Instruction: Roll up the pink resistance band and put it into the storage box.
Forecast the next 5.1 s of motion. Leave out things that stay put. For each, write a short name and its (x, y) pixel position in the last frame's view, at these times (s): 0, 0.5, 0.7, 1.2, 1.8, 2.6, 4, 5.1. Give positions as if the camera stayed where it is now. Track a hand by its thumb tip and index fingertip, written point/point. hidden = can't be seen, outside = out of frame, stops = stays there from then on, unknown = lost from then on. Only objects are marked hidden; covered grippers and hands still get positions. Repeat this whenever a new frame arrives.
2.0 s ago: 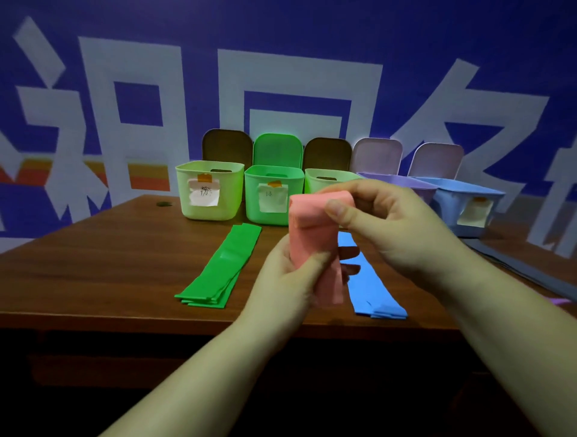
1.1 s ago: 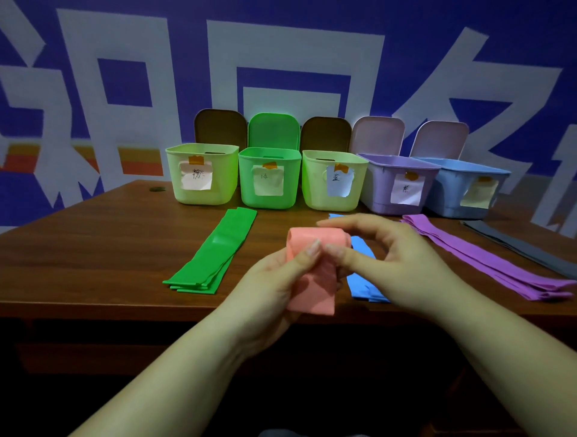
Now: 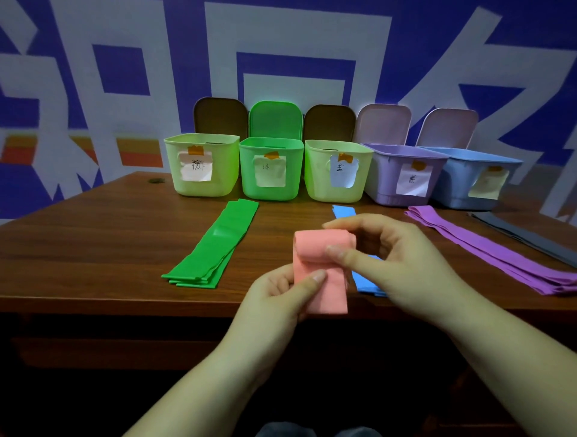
pink resistance band: (322, 264) (315, 268) (318, 256) (316, 254) (315, 237) (309, 253) (344, 142) (287, 53)
left hand: (328, 278)/(348, 277) (317, 257)/(341, 264) (322, 266)/(343, 258) (317, 260)/(322, 232) (322, 228)/(318, 211) (305, 210)/(300, 251) (341, 142)/(344, 142) (283, 51)/(281, 51)
right hand: (327, 252)/(320, 231) (316, 274)/(314, 241) (320, 264)/(318, 240) (317, 272)/(316, 237) (323, 251)/(319, 235) (323, 240)/(305, 247) (346, 135)/(346, 128) (290, 60)/(293, 50)

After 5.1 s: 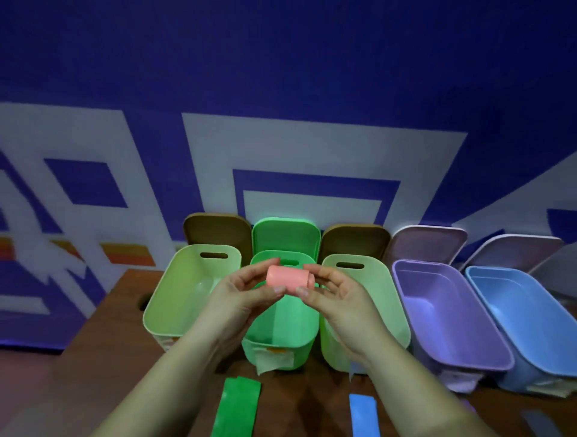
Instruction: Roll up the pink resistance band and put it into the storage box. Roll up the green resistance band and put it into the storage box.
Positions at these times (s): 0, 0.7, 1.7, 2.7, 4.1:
pink resistance band: (290, 279) (187, 259) (212, 279) (208, 280) hidden
left hand: (283, 295)/(283, 262) (177, 263)/(181, 249) (205, 277)/(208, 278) (197, 281)/(196, 276) (314, 282)/(308, 243)
right hand: (294, 293)/(301, 268) (191, 263)/(197, 247) (213, 279)/(220, 278) (213, 278)/(223, 279) (314, 304)/(321, 245)

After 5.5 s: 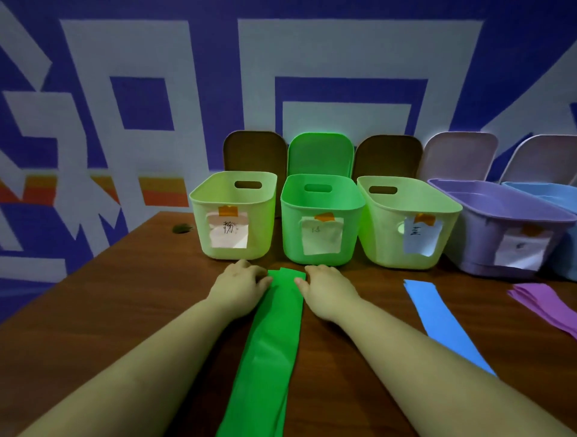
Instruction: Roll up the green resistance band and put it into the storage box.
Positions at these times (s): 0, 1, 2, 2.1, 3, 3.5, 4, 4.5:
green resistance band: (269, 356) (285, 346) outside outside outside outside outside outside
left hand: (272, 276)/(265, 270) (307, 196)/(317, 200) outside outside outside outside outside outside
right hand: (295, 276)/(306, 266) (314, 191)/(329, 164) outside outside outside outside outside outside

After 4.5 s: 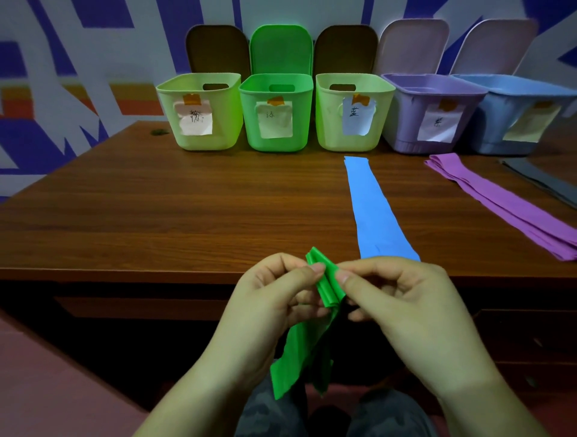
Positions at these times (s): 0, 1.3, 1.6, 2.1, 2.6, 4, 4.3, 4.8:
green resistance band: (316, 324) (333, 328) (325, 350) (312, 390) (316, 397) (311, 415) (308, 413) (306, 412)
left hand: (326, 272)/(318, 277) (329, 276)/(317, 275) (333, 282)/(325, 291) (321, 338)/(317, 332) (327, 348)/(325, 341) (319, 370)/(325, 362) (315, 368)/(324, 366) (323, 366)/(320, 362)
right hand: (331, 274)/(326, 278) (356, 255)/(351, 266) (349, 274)/(338, 286) (331, 329)/(321, 339) (332, 343)/(324, 346) (312, 380)/(315, 370) (321, 361)/(316, 367) (318, 358)/(317, 370)

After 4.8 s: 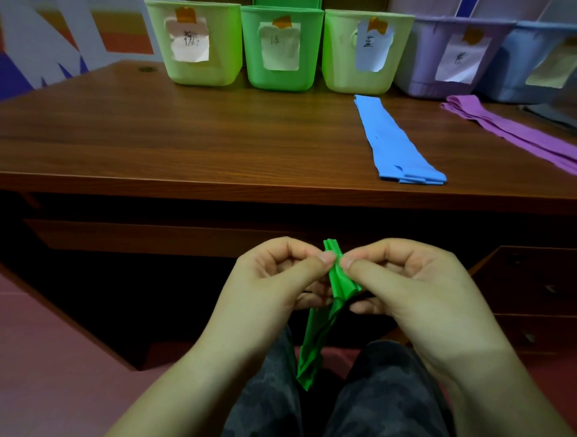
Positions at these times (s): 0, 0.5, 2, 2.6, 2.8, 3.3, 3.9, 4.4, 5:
green resistance band: (322, 315) (322, 316) (339, 300) (385, 199) (343, 237) (311, 196) (300, 169) (306, 168) (291, 175)
left hand: (345, 261)/(339, 263) (331, 262)/(334, 269) (414, 170)/(438, 209) (501, 181)/(552, 168) (359, 232)/(471, 205) (346, 264)/(381, 255) (332, 226)/(366, 230) (320, 269)/(335, 261) (282, 237)/(312, 219)
right hand: (335, 264)/(335, 272) (346, 260)/(339, 270) (355, 112)/(364, 100) unknown

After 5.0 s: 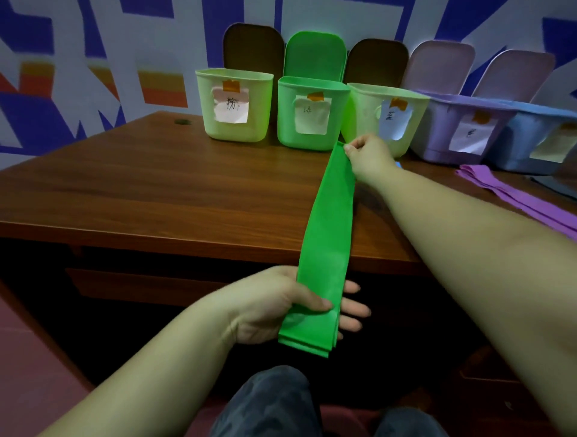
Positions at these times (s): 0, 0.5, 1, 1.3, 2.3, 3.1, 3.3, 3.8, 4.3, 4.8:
green resistance band: (328, 239) (323, 253) (322, 243) (319, 244) (317, 246) (321, 241) (320, 240) (317, 250) stops
left hand: (333, 308)/(363, 292) (323, 328)/(342, 312) (286, 320)/(290, 317) (282, 213)/(285, 225) (331, 161)/(328, 161) (330, 166)/(328, 159) (330, 166)/(334, 156) (329, 180)/(329, 176) (323, 180)/(330, 176) (321, 180)/(327, 177)
right hand: (346, 143)/(346, 148) (340, 160)/(342, 165) (341, 162)/(341, 167) (342, 160)/(343, 165) (341, 154)/(337, 160) (338, 165)/(336, 164) (339, 168)/(338, 164) (331, 180)/(330, 177) (341, 184)/(339, 178) (336, 179)/(333, 174)

